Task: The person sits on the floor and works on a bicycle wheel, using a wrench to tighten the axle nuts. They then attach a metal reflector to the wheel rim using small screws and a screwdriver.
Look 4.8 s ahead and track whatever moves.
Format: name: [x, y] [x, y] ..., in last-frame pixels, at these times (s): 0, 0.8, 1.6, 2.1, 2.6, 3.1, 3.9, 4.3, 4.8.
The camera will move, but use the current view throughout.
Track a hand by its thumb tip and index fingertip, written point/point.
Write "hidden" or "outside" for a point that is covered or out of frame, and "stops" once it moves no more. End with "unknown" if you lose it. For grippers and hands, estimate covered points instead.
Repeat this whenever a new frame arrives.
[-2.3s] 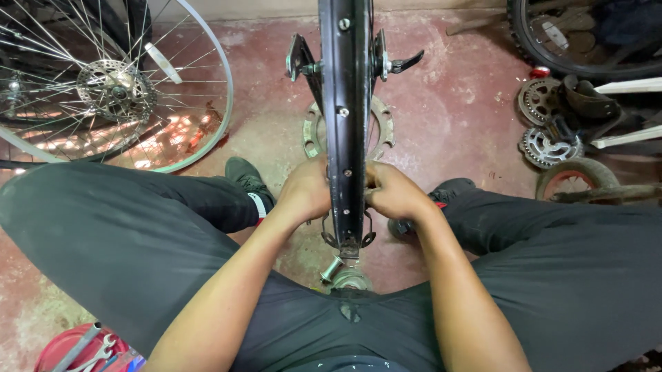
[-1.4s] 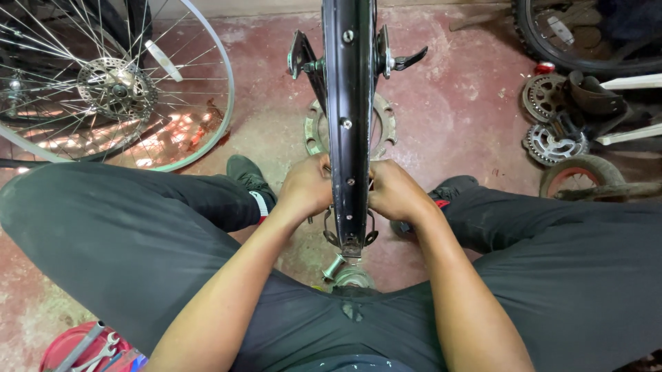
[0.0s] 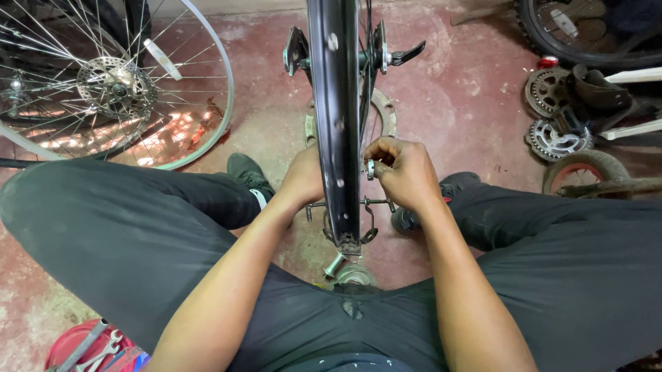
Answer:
small round silver spoke wrench: [370, 169] [370, 173] [363, 177] [361, 183] [358, 188] [356, 193] [356, 192] [356, 193] hidden
left hand: [343, 167]/[343, 167] [329, 189]/[343, 180] [346, 179]/[340, 174] [349, 179]/[343, 174] [349, 176]/[342, 172] stops
right hand: [376, 169]/[366, 163] [374, 171]/[367, 167] [371, 175]/[361, 170] [357, 190]/[348, 180] [355, 191]/[348, 181] [359, 187]/[355, 183] [359, 187]/[346, 182] [352, 191]/[353, 194] [351, 193]/[353, 190]

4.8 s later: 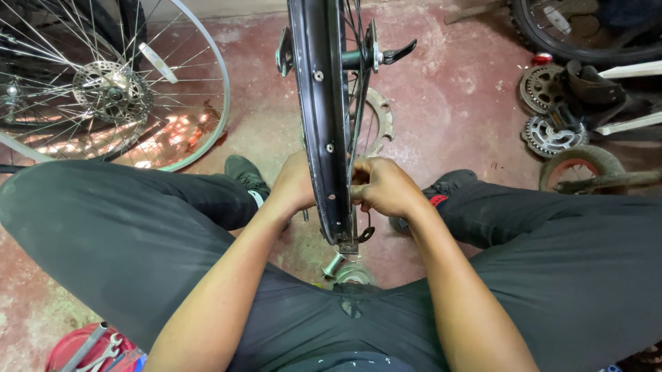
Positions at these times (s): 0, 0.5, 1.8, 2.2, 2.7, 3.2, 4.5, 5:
left hand: [340, 174]/[336, 174] [338, 174]/[334, 175] [339, 173]/[335, 176] [333, 159]/[333, 163] [337, 155]/[332, 158] [333, 152]/[330, 165] [346, 165]/[340, 159] [353, 169]/[346, 173]
right hand: [347, 193]/[349, 189] [351, 200]/[349, 194] [350, 192]/[349, 191] [355, 186]/[354, 181] [366, 166]/[371, 160] [359, 172]/[367, 171] [356, 175]/[355, 162] [358, 171]/[359, 157]

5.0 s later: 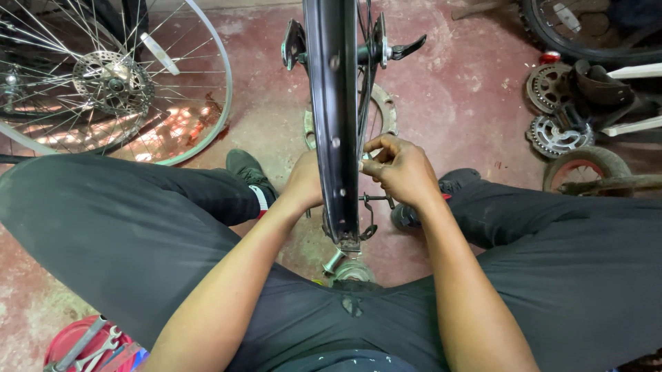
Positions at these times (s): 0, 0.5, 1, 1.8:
small round silver spoke wrench: [364, 160] [371, 152] [377, 150] hidden
left hand: [361, 165]/[353, 170] [335, 179]/[332, 187] [308, 122]/[320, 121] [317, 132]/[322, 108]
right hand: [366, 168]/[367, 154] [369, 157]/[373, 147] [374, 155]/[377, 144] [395, 146]/[397, 144]

